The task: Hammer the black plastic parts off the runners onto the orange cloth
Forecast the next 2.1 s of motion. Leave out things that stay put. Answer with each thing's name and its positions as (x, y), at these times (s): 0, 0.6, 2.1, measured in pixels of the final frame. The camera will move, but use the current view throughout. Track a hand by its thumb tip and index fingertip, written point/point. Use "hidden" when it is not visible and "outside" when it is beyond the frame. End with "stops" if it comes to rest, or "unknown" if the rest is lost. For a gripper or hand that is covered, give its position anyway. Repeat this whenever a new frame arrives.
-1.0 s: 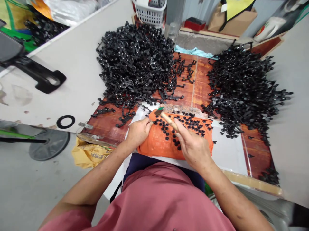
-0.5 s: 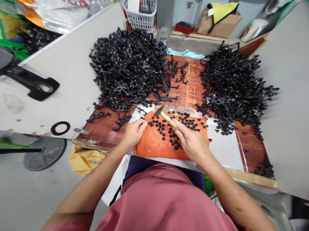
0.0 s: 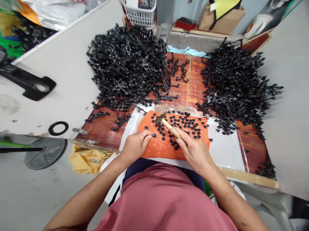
wooden-handled hammer with green head: (168, 126) (170, 135) (168, 137)
right hand: (179, 140)/(174, 127) (182, 148)/(177, 136) (181, 151)/(175, 138)

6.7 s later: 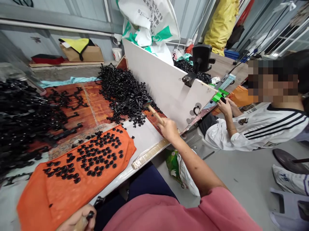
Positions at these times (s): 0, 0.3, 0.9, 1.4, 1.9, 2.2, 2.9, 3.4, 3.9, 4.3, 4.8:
wooden-handled hammer with green head: (154, 113) (154, 117) (51, 209) (104, 169) (112, 179) (113, 180) (87, 187) (88, 181) (89, 175) (50, 200) (54, 186)
black plastic runner: hidden hidden outside (49, 211) (65, 198) (69, 198) (71, 196) (71, 197) (65, 198) (42, 217) (52, 204)
right hand: (158, 126)/(156, 125) (159, 124)/(160, 126) (85, 187)/(90, 187) (116, 181)/(110, 169) (126, 186)/(117, 176) (127, 187)/(118, 177) (112, 187)/(98, 177) (109, 187)/(96, 177) (102, 185)/(96, 180) (74, 194)/(79, 194) (78, 187)/(76, 185)

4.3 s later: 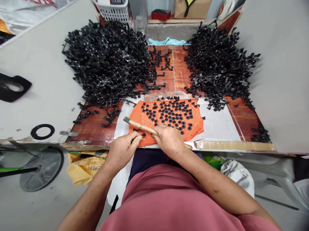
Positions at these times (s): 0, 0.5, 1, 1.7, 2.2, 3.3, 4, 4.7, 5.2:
wooden-handled hammer with green head: (143, 128) (148, 120) (166, 130) (167, 130) (163, 134) (164, 134) (175, 131) (167, 135) (172, 129)
black plastic runner: (140, 134) (145, 131) (149, 130) (149, 131) (149, 130) (149, 131) (147, 129) (149, 130) (150, 131)
left hand: (140, 136)/(139, 143) (144, 132)/(143, 138) (148, 131)/(147, 137) (149, 133)/(148, 134) (150, 133)/(149, 135) (149, 133)/(147, 135) (146, 132)/(143, 139) (149, 132)/(146, 137) (149, 133)/(147, 135)
right hand: (155, 134)/(156, 135) (159, 131)/(157, 128) (176, 143)/(170, 140) (182, 145)/(176, 131) (181, 148)/(174, 133) (178, 148)/(171, 133) (188, 146)/(180, 131) (179, 149)/(172, 136) (184, 147)/(178, 130)

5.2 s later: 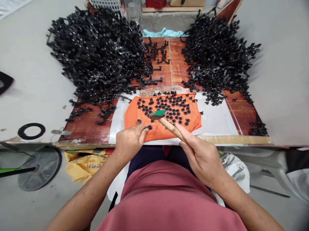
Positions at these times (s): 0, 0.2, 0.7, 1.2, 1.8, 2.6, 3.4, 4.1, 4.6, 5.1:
wooden-handled hammer with green head: (168, 125) (160, 131) (164, 125) (161, 129) (172, 124) (170, 129) (173, 123) (159, 116) (172, 106) (171, 104)
black plastic runner: (146, 127) (146, 128) (146, 126) (146, 127) (138, 130) (160, 154) (158, 144) (156, 137) (131, 115) (136, 115)
left hand: (145, 129)/(144, 131) (146, 130)/(144, 131) (146, 129)/(144, 132) (146, 129)/(143, 132) (141, 126)/(145, 125) (150, 151)/(156, 136) unknown
right hand: (181, 143)/(174, 126) (177, 144)/(170, 130) (178, 141)/(171, 125) (176, 143)/(169, 128) (174, 141)/(170, 137) (169, 151)/(167, 153) (182, 139)/(176, 135) (160, 135)/(160, 135) (177, 119)/(172, 117) (176, 114)/(172, 114)

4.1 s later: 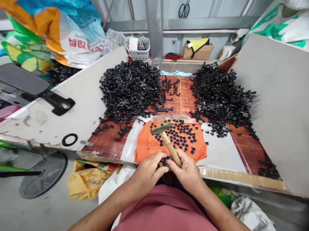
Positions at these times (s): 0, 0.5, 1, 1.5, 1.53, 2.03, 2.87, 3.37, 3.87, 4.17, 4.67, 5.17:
wooden-handled hammer with green head: (168, 142) (179, 135) (178, 132) (177, 133) (177, 133) (167, 130) (158, 130) (199, 132) (219, 145) (220, 144) (218, 145) (222, 144)
black plastic runner: (163, 162) (144, 137) (148, 137) (147, 137) (148, 138) (148, 138) (149, 138) hidden hidden hidden hidden hidden
black plastic runner: hidden hidden hidden hidden hidden hidden hidden hidden (204, 118) (203, 117) (206, 99) (202, 110)
left hand: (167, 167)/(169, 164) (144, 126)/(143, 131) (147, 126)/(147, 130) (146, 126)/(146, 130) (146, 126)/(147, 130) (147, 127)/(146, 129) (145, 128)/(145, 129) (133, 94)/(131, 96) (203, 115)/(200, 118) (202, 118)/(201, 120) (203, 97)/(203, 99) (204, 107)/(205, 106)
right hand: (168, 160)/(167, 160) (183, 147)/(179, 144) (182, 143)/(179, 141) (183, 142)/(179, 141) (183, 142)/(179, 141) (179, 140)/(173, 131) (170, 138)/(162, 128) (209, 146)/(204, 134) (224, 154)/(218, 146) stops

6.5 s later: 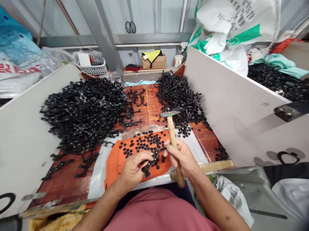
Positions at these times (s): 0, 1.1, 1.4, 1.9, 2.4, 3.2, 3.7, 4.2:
wooden-handled hammer with green head: (172, 135) (182, 142) (181, 142) (160, 138) (125, 145) (128, 136) (140, 141) (128, 161)
black plastic runner: (154, 156) (122, 153) (117, 152) (118, 153) (118, 155) (116, 154) (115, 160) (113, 165)
right hand: (167, 144)/(166, 145) (178, 152)/(180, 147) (177, 151)/(179, 147) (166, 150)/(163, 142) (138, 150)/(132, 141) (140, 145)/(135, 135) (148, 149)/(145, 140) (141, 168)/(135, 158)

